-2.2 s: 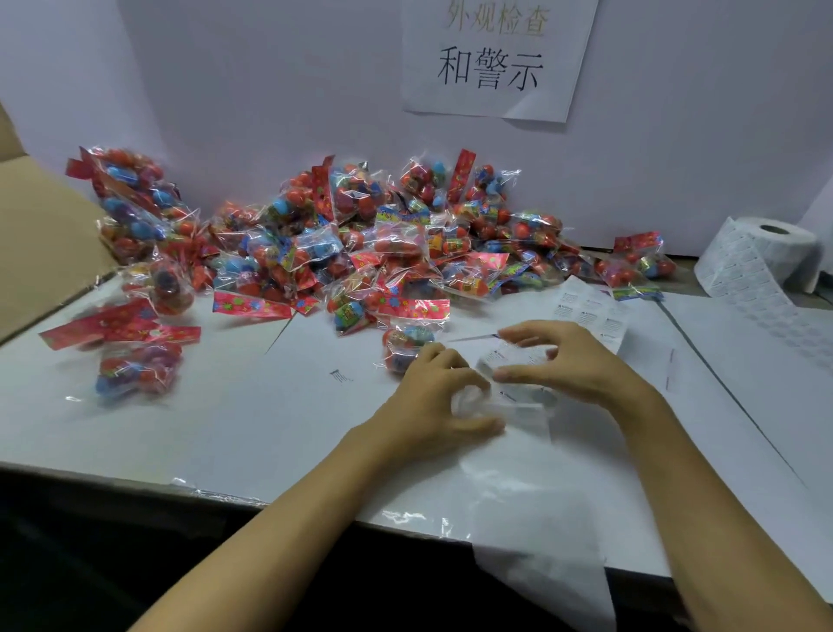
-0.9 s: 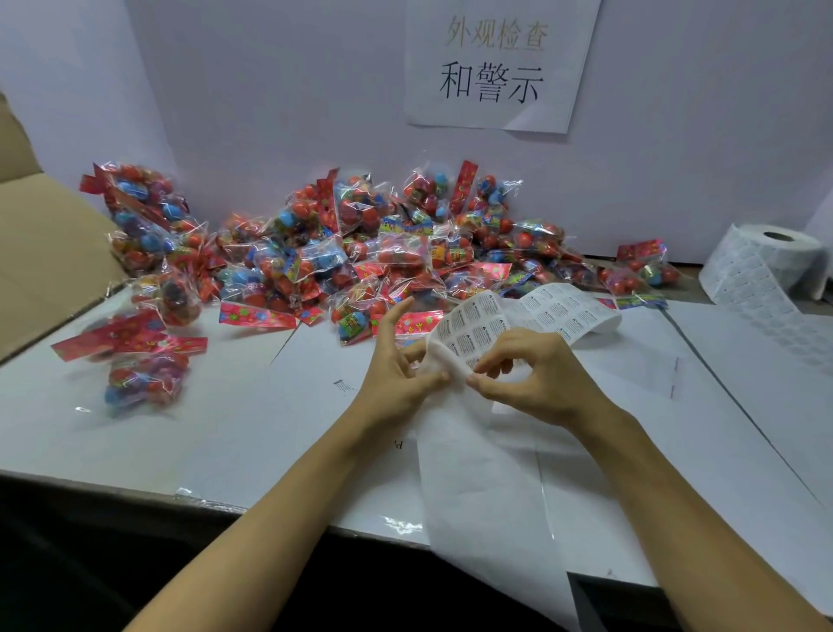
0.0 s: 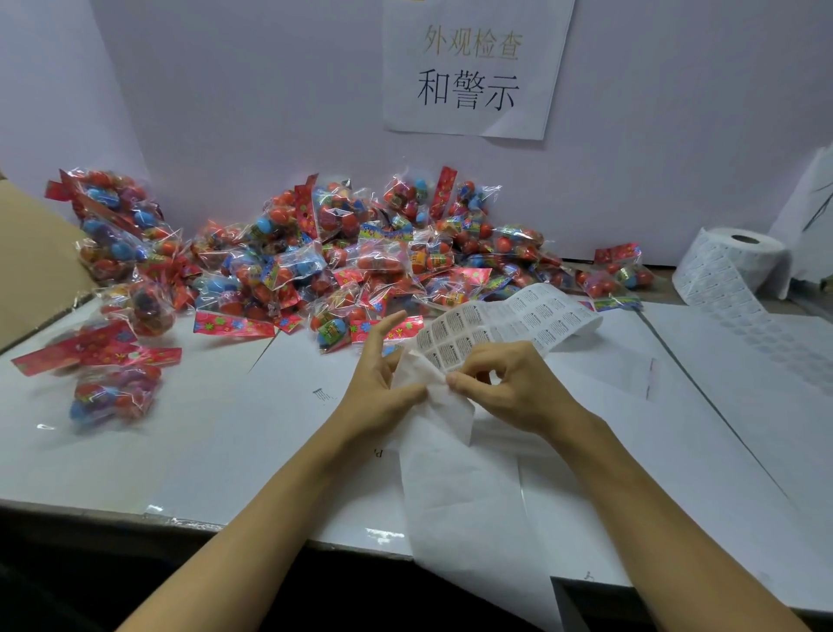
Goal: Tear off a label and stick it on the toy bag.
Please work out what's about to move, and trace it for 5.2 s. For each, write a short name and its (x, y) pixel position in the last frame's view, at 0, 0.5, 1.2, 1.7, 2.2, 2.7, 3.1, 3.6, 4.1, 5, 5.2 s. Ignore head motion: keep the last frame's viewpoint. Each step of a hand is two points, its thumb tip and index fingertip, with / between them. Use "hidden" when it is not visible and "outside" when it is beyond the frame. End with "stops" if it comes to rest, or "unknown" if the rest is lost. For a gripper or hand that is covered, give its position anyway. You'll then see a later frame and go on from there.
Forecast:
white label backing strip: (442, 391) (541, 436) stops
toy bag with red header: (394, 337) (394, 337) (394, 337) (404, 350) (429, 370) (440, 350) (401, 319) (404, 323) (401, 323) (392, 318) (388, 318)
small white label: hidden (470, 341) (439, 363) (502, 278) (494, 295) (521, 297) (461, 332) (434, 356) stops
left hand: (431, 392)/(415, 312) (447, 355)/(464, 380) (431, 355)/(441, 379) (401, 354)/(387, 352) (424, 366)/(431, 365) (443, 379)/(411, 305) (428, 362)/(410, 303) (428, 362)/(418, 300) (430, 357)/(414, 301) (419, 346)/(408, 304) (415, 343)/(402, 301)
right hand: (454, 376)/(463, 391) (469, 340)/(475, 353) (445, 359)/(449, 368) (450, 343)/(503, 286) (439, 352)/(488, 298) (474, 312)/(517, 298) (468, 329)/(467, 337) (445, 349)/(446, 356) (444, 348)/(446, 357) (439, 349)/(447, 350) (469, 347)/(467, 331)

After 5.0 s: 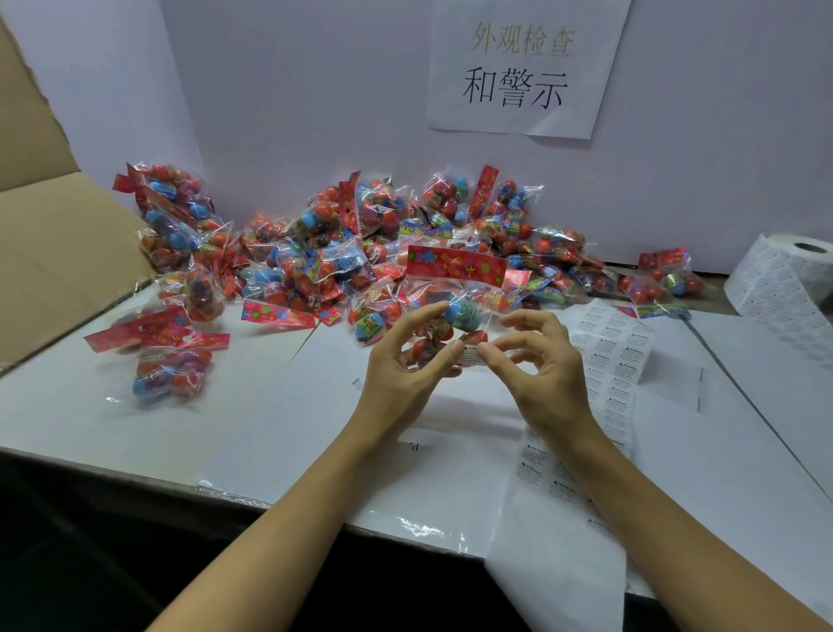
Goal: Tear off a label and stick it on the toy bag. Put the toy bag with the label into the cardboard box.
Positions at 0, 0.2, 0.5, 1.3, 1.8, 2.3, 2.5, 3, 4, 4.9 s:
toy bag with red header: (449, 313) (444, 312) (444, 309) (449, 315) (449, 314) (457, 319) (469, 323) (538, 321) outside hidden
left hand: (459, 343)/(450, 301) (455, 340)/(444, 298) (463, 348)/(441, 292) (460, 344)/(449, 301) (466, 351)/(449, 299) (446, 355)/(457, 307) (449, 356)/(457, 290) (478, 369)/(485, 356) (600, 488)/(603, 473) (467, 360)/(472, 362)
right hand: (479, 348)/(487, 349) (509, 347)/(508, 331) (468, 352)/(483, 332) (482, 344)/(491, 322) (474, 355)/(486, 321) (497, 343)/(492, 318) (479, 349)/(482, 337) (550, 334)/(567, 330) outside (467, 368)/(473, 381)

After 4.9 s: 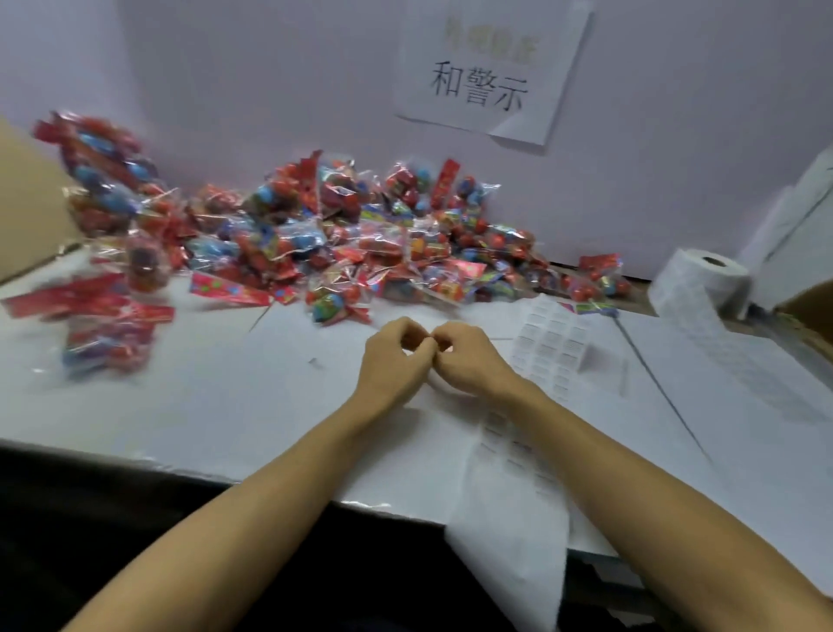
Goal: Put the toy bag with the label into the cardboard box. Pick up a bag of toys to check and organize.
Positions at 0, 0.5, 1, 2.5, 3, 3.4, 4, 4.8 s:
toy bag with red header: (337, 297) (331, 300) (437, 339) (434, 360) (431, 347) (435, 361) (425, 344) (429, 303)
left hand: (423, 343)/(428, 345) (343, 319)/(338, 290) (445, 377)/(438, 296) (437, 340)/(434, 352) (421, 339)/(419, 340) (427, 339)/(426, 343) (416, 329)/(413, 331) (423, 344)/(419, 315)
right hand: (422, 351)/(428, 364) (427, 344)/(427, 354) (439, 330)/(446, 311) (438, 338)/(454, 292) (429, 335)/(421, 346) (432, 333)/(427, 343) (431, 335)/(425, 344) (428, 339)/(424, 340)

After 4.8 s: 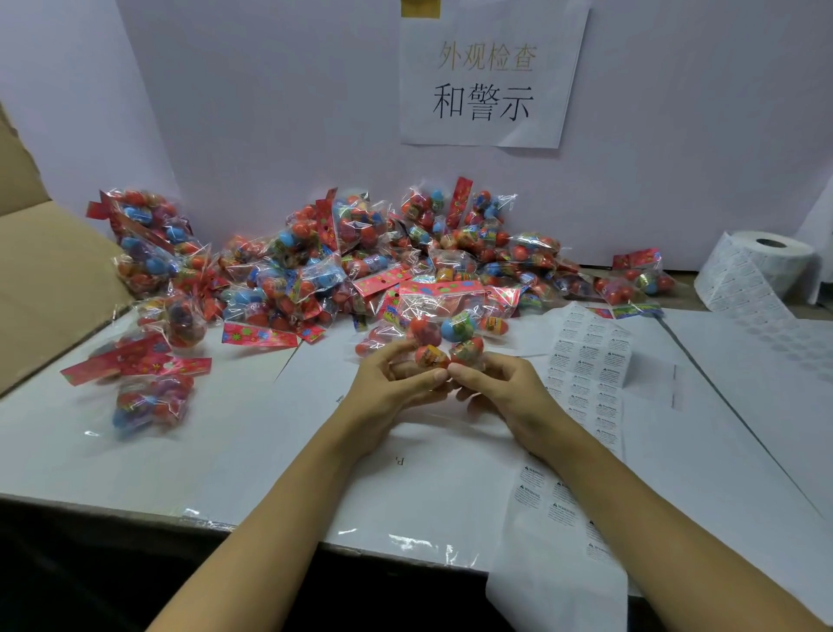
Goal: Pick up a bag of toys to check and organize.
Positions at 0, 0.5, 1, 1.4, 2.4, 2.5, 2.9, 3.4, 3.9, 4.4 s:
toy bag with red header: (442, 336) (445, 337) (442, 327) (441, 329) (453, 328) (452, 328) (448, 337) (455, 330) (453, 331) (455, 353)
left hand: (446, 375)/(441, 344) (461, 383)/(448, 336) (422, 345)/(407, 332) (417, 347)/(419, 342) (432, 347)/(440, 342) (441, 359)/(440, 340) (448, 372)/(431, 345) (442, 359)/(443, 347) (420, 350)/(422, 343) (432, 368)/(435, 353)
right hand: (451, 368)/(448, 368) (467, 354)/(461, 350) (470, 352)/(474, 334) (464, 356)/(464, 335) (456, 353)/(451, 370) (453, 355)/(453, 372) (448, 361)/(456, 393) (461, 348)/(470, 384) (475, 345)/(482, 358) (475, 342)/(488, 369)

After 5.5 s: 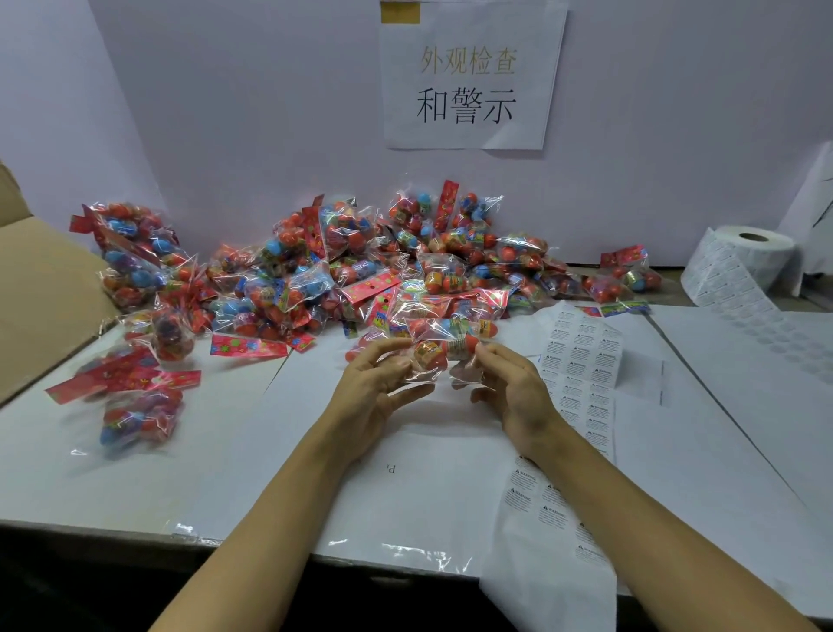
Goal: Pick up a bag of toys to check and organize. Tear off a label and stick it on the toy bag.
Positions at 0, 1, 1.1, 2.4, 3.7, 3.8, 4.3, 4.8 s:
white label backing strip: (564, 447) (564, 447) (564, 447) (502, 409) (463, 395) (461, 394) (462, 404) (458, 399)
toy bag with red header: (444, 349) (432, 396) (431, 400) (386, 372) stops
left hand: (407, 363)/(413, 345) (431, 378)/(425, 382) (432, 378)/(425, 384) (452, 414)/(450, 410) (452, 407)/(471, 384) (450, 409)/(470, 394) (447, 418)/(471, 408) (454, 395)/(465, 378)
right hand: (472, 347)/(466, 366) (444, 363)/(441, 378) (444, 367)/(440, 382) (497, 348)/(491, 334) (462, 385)/(463, 375) (454, 395)/(456, 379) (460, 394)/(464, 394) (455, 391)/(457, 382)

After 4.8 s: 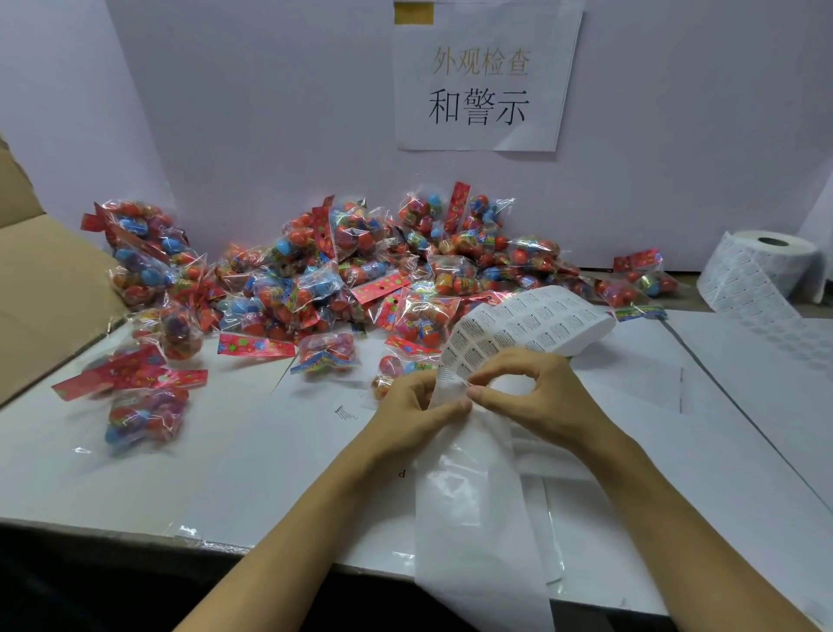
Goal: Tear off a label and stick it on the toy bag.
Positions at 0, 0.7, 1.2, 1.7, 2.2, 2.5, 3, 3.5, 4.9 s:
white label backing strip: (471, 401) (484, 411) (565, 447) stops
toy bag with red header: (401, 371) (401, 371) (401, 371) (401, 371) (439, 386) (456, 371) (451, 387) (450, 361) (421, 339)
small white label: hidden (562, 361) (458, 376) (465, 375) (538, 301) (563, 296) (516, 309) (571, 288) (456, 366)
left hand: (466, 398)/(477, 381) (484, 424)/(463, 368) (452, 351)/(470, 379) (442, 365)/(452, 369) (429, 375)/(422, 361) (444, 362)/(398, 325) (447, 373)/(441, 381) (471, 394)/(426, 321) (458, 376)/(440, 320)
right hand: (468, 394)/(470, 384) (562, 312)/(559, 317) (461, 387)/(462, 371) (471, 370)/(476, 370) (463, 366)/(534, 298) (476, 364)/(551, 298) (459, 370)/(511, 310) (493, 332)/(553, 294) (465, 368)/(467, 357)

